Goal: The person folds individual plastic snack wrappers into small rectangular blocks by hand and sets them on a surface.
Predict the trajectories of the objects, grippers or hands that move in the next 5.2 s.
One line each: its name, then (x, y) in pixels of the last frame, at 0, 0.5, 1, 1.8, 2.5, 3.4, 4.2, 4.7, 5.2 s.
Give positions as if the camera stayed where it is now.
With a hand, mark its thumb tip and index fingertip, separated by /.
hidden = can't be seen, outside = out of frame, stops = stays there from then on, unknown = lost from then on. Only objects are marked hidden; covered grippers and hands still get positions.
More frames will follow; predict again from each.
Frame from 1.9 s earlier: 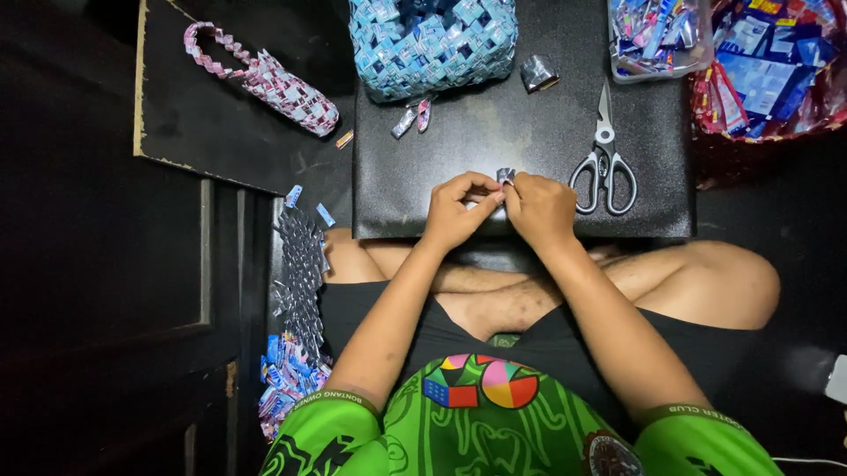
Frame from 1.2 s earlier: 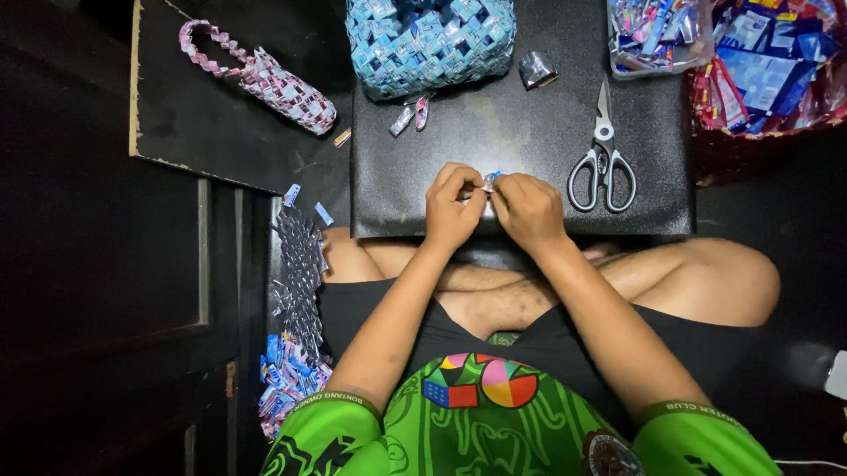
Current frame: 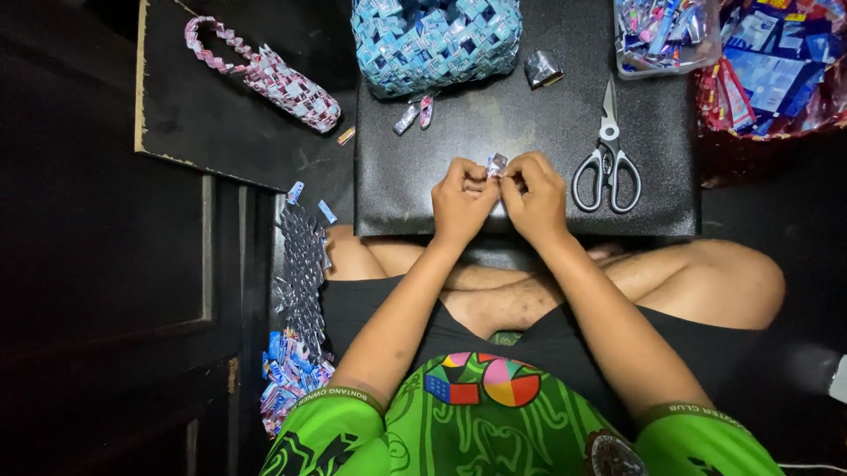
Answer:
silver foil wrapper: (496, 165) (495, 169) (496, 193) (491, 188) (491, 190) (489, 159) (489, 164) (487, 176) (524, 104)
left hand: (491, 182)/(478, 181) (481, 179)/(480, 179) (483, 192)/(492, 186) (479, 185)/(472, 200) (481, 182)/(482, 169) (492, 175)/(477, 161) (483, 178)/(475, 192) (492, 195)/(474, 180) (474, 173)/(475, 156)
right hand: (509, 176)/(508, 176) (506, 176)/(509, 171) (506, 181)/(508, 178) (508, 173)/(505, 183) (506, 177)/(505, 184) (494, 179)/(498, 178) (508, 175)/(510, 182) (496, 184)/(512, 165) (531, 117)/(534, 102)

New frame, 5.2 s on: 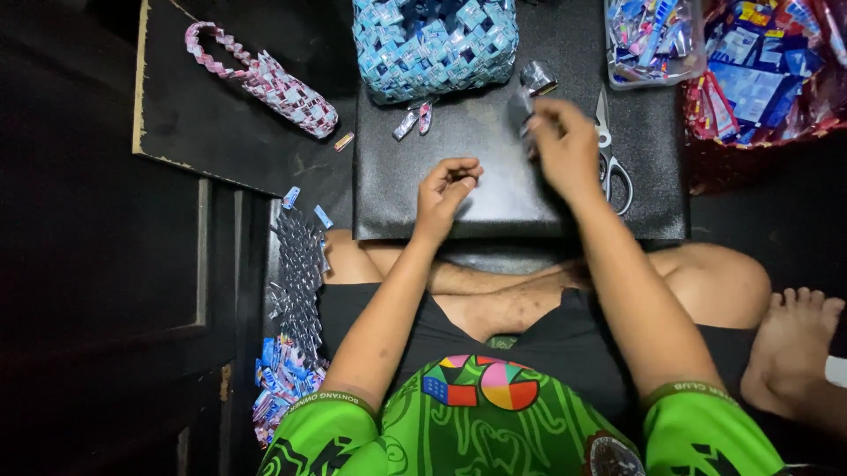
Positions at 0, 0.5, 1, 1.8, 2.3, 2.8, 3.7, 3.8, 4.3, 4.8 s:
blue and pink wrapper with silver lining: hidden hidden hidden (674, 26) (497, 171) (490, 179) (491, 186) (491, 188) (486, 190) (489, 197)
left hand: (473, 178)/(474, 162) (479, 187)/(481, 165) (481, 191)/(481, 170) (484, 197)/(486, 175) (490, 181)/(482, 160) (485, 180)/(485, 163) (486, 185)/(483, 178) (489, 189)/(487, 180) stops
right hand: (529, 123)/(531, 110) (660, 60)/(665, 46) (653, 48)/(656, 40) (690, 34)/(693, 19) (503, 184)/(509, 177) (500, 192)/(502, 189) (497, 193)/(503, 184) (499, 192)/(506, 192) (495, 203)/(495, 199) (493, 217)/(498, 211)

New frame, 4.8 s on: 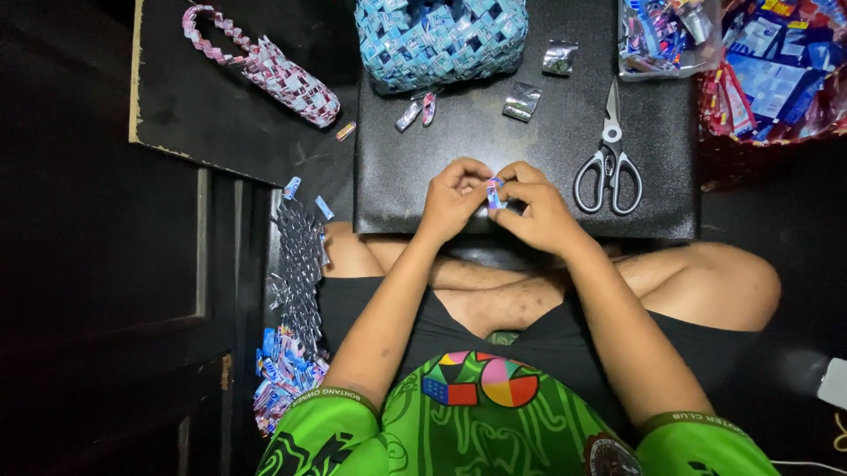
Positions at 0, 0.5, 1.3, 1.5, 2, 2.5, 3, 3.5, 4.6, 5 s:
blue and pink wrapper with silver lining: (494, 193) (505, 177) (504, 183) (495, 176) (494, 181) (507, 173) (508, 173) (512, 179) (504, 176) (506, 177)
left hand: (488, 188)/(489, 174) (505, 191)/(502, 175) (499, 179)/(497, 179) (486, 173)/(484, 176) (486, 169)/(471, 160) (502, 199)/(498, 183) (501, 192)/(499, 187) (497, 195)/(504, 176) (494, 187)/(488, 196) (493, 184)/(492, 164)
right hand: (498, 214)/(503, 208) (497, 197)/(510, 197) (493, 205)/(505, 197) (491, 195)/(500, 193) (487, 193)/(496, 189) (499, 191)/(512, 193) (502, 184)/(508, 187) (501, 190)/(508, 197) (516, 179)/(514, 172) (519, 175)/(520, 165)

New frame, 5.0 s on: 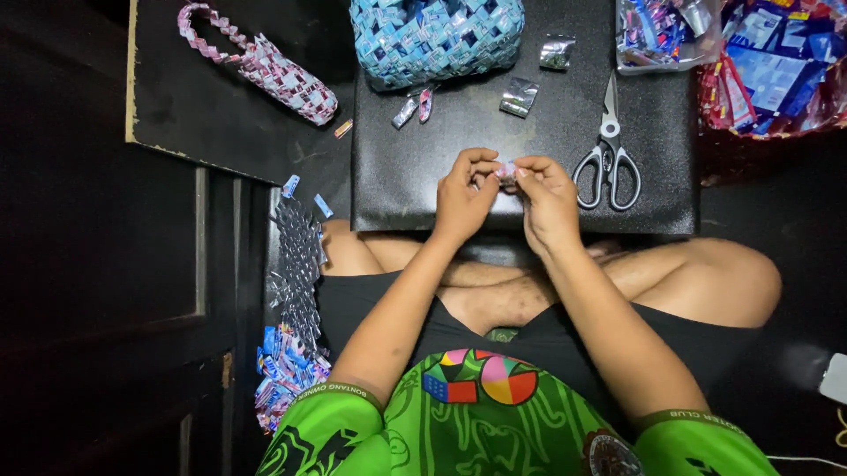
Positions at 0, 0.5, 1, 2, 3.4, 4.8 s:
blue and pink wrapper with silver lining: (506, 172) (498, 165) (498, 172) (467, 198) (494, 181) (500, 171)
left hand: (493, 180)/(492, 159) (486, 179)/(488, 155) (487, 168)/(492, 160) (475, 175)/(463, 195) (488, 177)/(488, 189) (490, 186)/(487, 183)
right hand: (519, 170)/(519, 160) (503, 180)/(507, 167) (510, 176)/(518, 153) (487, 185)/(478, 189) (506, 186)/(504, 174) (517, 176)/(517, 163)

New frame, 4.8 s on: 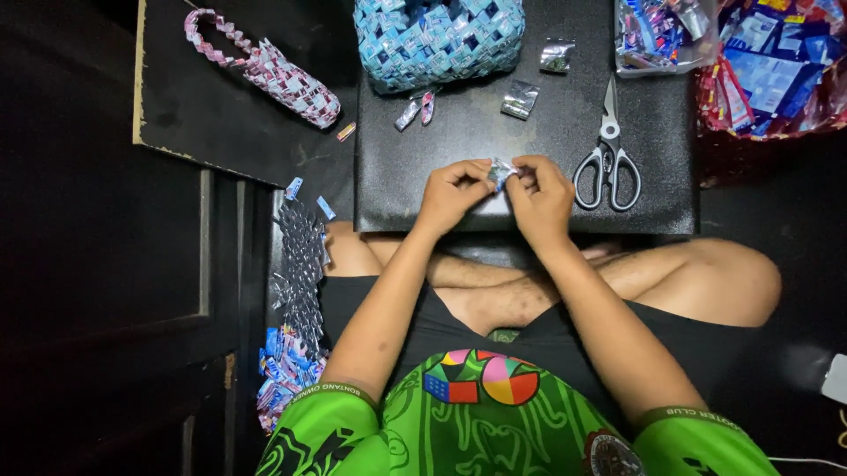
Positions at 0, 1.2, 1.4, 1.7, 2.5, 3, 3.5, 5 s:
blue and pink wrapper with silver lining: (500, 173) (503, 184) (496, 184) (499, 190) (496, 187) (495, 205) (501, 191) (506, 182)
right hand: (517, 178)/(516, 165) (514, 178)/(508, 163) (508, 178)/(507, 169) (508, 178)/(505, 170) (511, 186)/(501, 174) (510, 208)/(507, 194) (513, 192)/(511, 182) (525, 180)/(513, 165)

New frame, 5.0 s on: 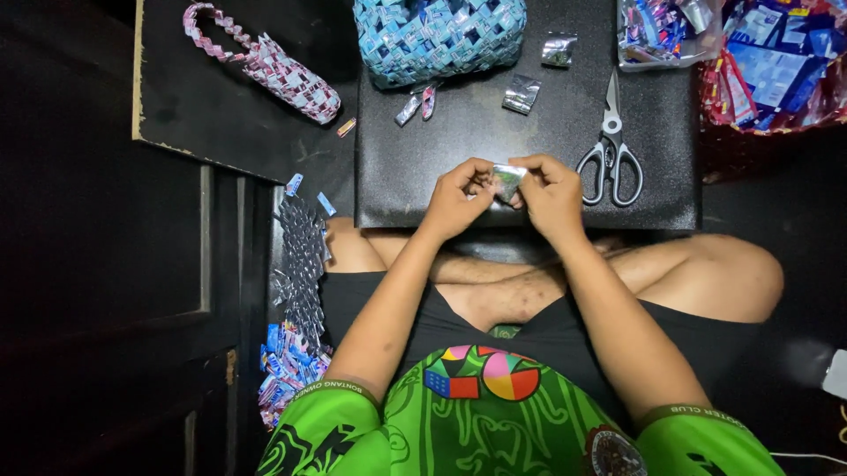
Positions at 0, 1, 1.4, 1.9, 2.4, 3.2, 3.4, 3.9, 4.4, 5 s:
blue and pink wrapper with silver lining: (507, 180) (517, 145) (511, 125) stops
pink and yellow wrapper: hidden hidden hidden hidden hidden outside (536, 128) (497, 173) stops
left hand: (490, 193)/(497, 175) (478, 170)/(476, 140) (482, 177)/(484, 150) (481, 175)/(484, 149) (482, 176)/(484, 151) (483, 175)/(483, 152) (485, 173)/(484, 151) (491, 182)/(493, 168) (497, 193)/(490, 175) (494, 192)/(490, 164)
right hand: (526, 177)/(514, 163) (540, 157)/(528, 137) (594, 102)/(583, 79) (672, 37)/(666, 24) outside outside (548, 124)/(543, 116) (502, 170)/(499, 160) (507, 172)/(495, 161) (509, 173)/(499, 163)

